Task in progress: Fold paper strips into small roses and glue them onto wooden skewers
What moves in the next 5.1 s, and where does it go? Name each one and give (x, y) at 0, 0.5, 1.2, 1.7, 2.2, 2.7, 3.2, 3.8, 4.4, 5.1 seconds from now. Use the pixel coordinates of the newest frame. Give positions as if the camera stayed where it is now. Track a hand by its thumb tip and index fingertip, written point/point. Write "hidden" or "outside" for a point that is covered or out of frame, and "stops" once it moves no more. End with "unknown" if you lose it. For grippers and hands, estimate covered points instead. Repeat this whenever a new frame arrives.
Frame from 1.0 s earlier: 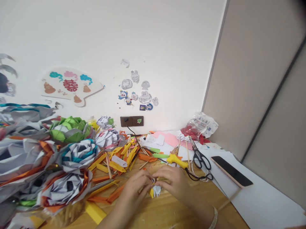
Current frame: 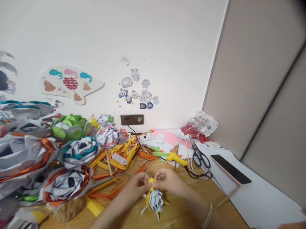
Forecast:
small white and yellow paper rose: (155, 199) (155, 199) (155, 200) (155, 201) (154, 201) (153, 202) (153, 200) (155, 179) (160, 187) (156, 198)
short wooden stick: (160, 180) (159, 182) (161, 182) (161, 183) (161, 185) (160, 188) (159, 188) (172, 161) (166, 168) (163, 175)
left hand: (155, 184)/(150, 186) (156, 188)/(149, 188) (153, 183)/(152, 182) (154, 184)/(149, 187) (153, 183)/(147, 186) (154, 183)/(147, 186) (154, 182)/(147, 184) (149, 172)/(145, 175) (154, 181)/(154, 180) (155, 184)/(150, 186)
right hand: (150, 188)/(155, 183) (154, 185)/(153, 183) (154, 189)/(154, 186) (153, 191)/(150, 192) (152, 192)/(148, 194) (153, 193)/(150, 198) (153, 192)/(157, 200) (166, 159)/(166, 167) (157, 175)/(157, 174) (154, 183)/(155, 182)

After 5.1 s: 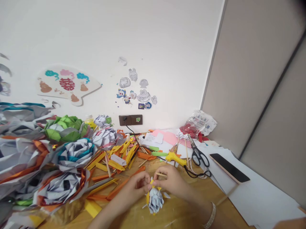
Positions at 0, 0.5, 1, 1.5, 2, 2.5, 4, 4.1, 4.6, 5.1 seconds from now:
short wooden stick: (162, 175) (162, 176) (161, 177) (161, 180) (162, 184) (160, 184) (153, 185) (153, 185) (156, 183) (156, 184)
left hand: (154, 185)/(149, 187) (156, 186)/(149, 189) (154, 186)/(150, 189) (153, 189)/(150, 191) (152, 190)/(150, 194) (153, 184)/(148, 187) (152, 178)/(146, 183) (153, 179)/(146, 183) (152, 177)/(145, 183) (151, 176)/(145, 182)
right hand: (153, 183)/(154, 183) (153, 187)/(155, 184) (154, 185)/(153, 183) (154, 185)/(154, 184) (156, 187)/(157, 190) (151, 189)/(150, 188) (151, 185)/(151, 187) (151, 185)/(149, 187) (151, 186)/(147, 189) (149, 187)/(150, 193)

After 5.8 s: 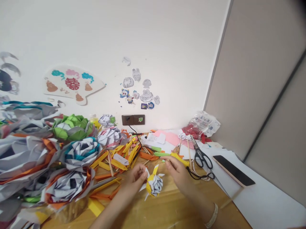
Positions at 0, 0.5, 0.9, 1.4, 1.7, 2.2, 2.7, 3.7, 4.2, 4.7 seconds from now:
small white and yellow paper rose: (154, 184) (155, 189) (155, 192) (154, 197) (153, 197) (154, 201) (156, 201) stops
short wooden stick: (168, 162) (166, 171) (164, 176) (163, 177) (162, 177) (162, 180) (162, 180) (162, 182) stops
left hand: (149, 172)/(146, 176) (155, 176)/(153, 178) (156, 180)/(153, 180) (156, 181)/(153, 181) (157, 182)/(152, 179) (155, 186)/(149, 186) (157, 187)/(149, 188) (157, 186)/(152, 189) (154, 191)/(150, 190) (154, 185)/(151, 185)
right hand: (166, 161)/(161, 161) (157, 177)/(157, 175) (154, 180)/(156, 179) (152, 181)/(157, 181) (151, 182)/(156, 182) (152, 187)/(156, 185) (154, 187)/(155, 186) (153, 192)/(156, 189) (155, 189)/(155, 188) (153, 189)/(152, 187)

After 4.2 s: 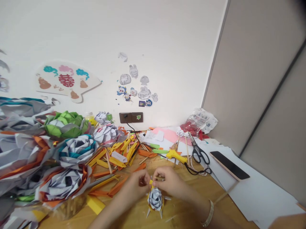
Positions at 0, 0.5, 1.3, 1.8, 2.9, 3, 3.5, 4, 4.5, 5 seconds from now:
small white and yellow paper rose: (155, 198) (155, 198) (154, 197) (154, 198) (155, 198) (155, 198) (153, 197) (154, 183) (155, 178) (156, 169)
short wooden stick: (160, 179) (160, 179) (160, 178) (160, 180) (161, 181) (161, 182) (161, 184) (170, 164) (169, 163) (169, 159)
left hand: (152, 187)/(148, 186) (152, 181)/(149, 181) (156, 179)/(148, 182) (157, 179)/(149, 183) (157, 181)/(149, 183) (157, 181)/(148, 183) (155, 179)/(147, 182) (149, 172)/(145, 174) (147, 171)/(145, 171) (146, 172)/(139, 174)
right hand: (153, 184)/(153, 184) (152, 185)/(150, 183) (152, 186)/(150, 182) (154, 185)/(151, 184) (153, 187)/(150, 189) (154, 187)/(150, 191) (153, 192)/(149, 192) (161, 164)/(160, 171) (160, 164)/(159, 167) (161, 160)/(159, 158)

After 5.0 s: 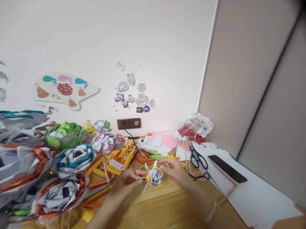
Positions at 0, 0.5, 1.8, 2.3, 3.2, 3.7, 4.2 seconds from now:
small white and yellow paper rose: (154, 176) (149, 181) (154, 198) (155, 203) (156, 206) (156, 204) (157, 206)
short wooden stick: (167, 165) (164, 171) (161, 180) (160, 184) (160, 185) (160, 185) (160, 188)
left hand: (144, 179)/(137, 182) (142, 176)/(135, 180) (152, 187)/(152, 188) (151, 194)/(148, 196) (151, 196)/(149, 198) (150, 192)/(151, 198) (151, 194)/(150, 203)
right hand: (159, 167)/(158, 164) (155, 176)/(152, 173) (152, 185)/(153, 186) (150, 190)/(152, 191) (153, 194)/(153, 194) (155, 192)/(152, 193) (154, 195)/(153, 195)

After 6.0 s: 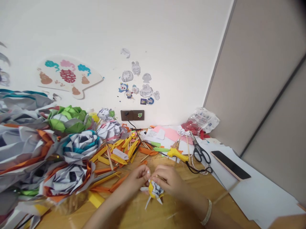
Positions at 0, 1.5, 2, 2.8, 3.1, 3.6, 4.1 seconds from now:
small white and yellow paper rose: (155, 189) (155, 176) (153, 182) (152, 177) (154, 175) (155, 178) (155, 178)
left hand: (153, 173)/(148, 177) (144, 159)/(149, 160) (153, 167)/(148, 171) (148, 165)/(146, 167) (149, 165)/(147, 166) (150, 166)/(148, 168) (151, 167)/(148, 169)
right hand: (152, 179)/(152, 185) (158, 167)/(153, 166) (156, 176)/(151, 176) (161, 169)/(153, 169) (161, 166)/(159, 168) (157, 172)/(156, 169) (160, 169)/(156, 173)

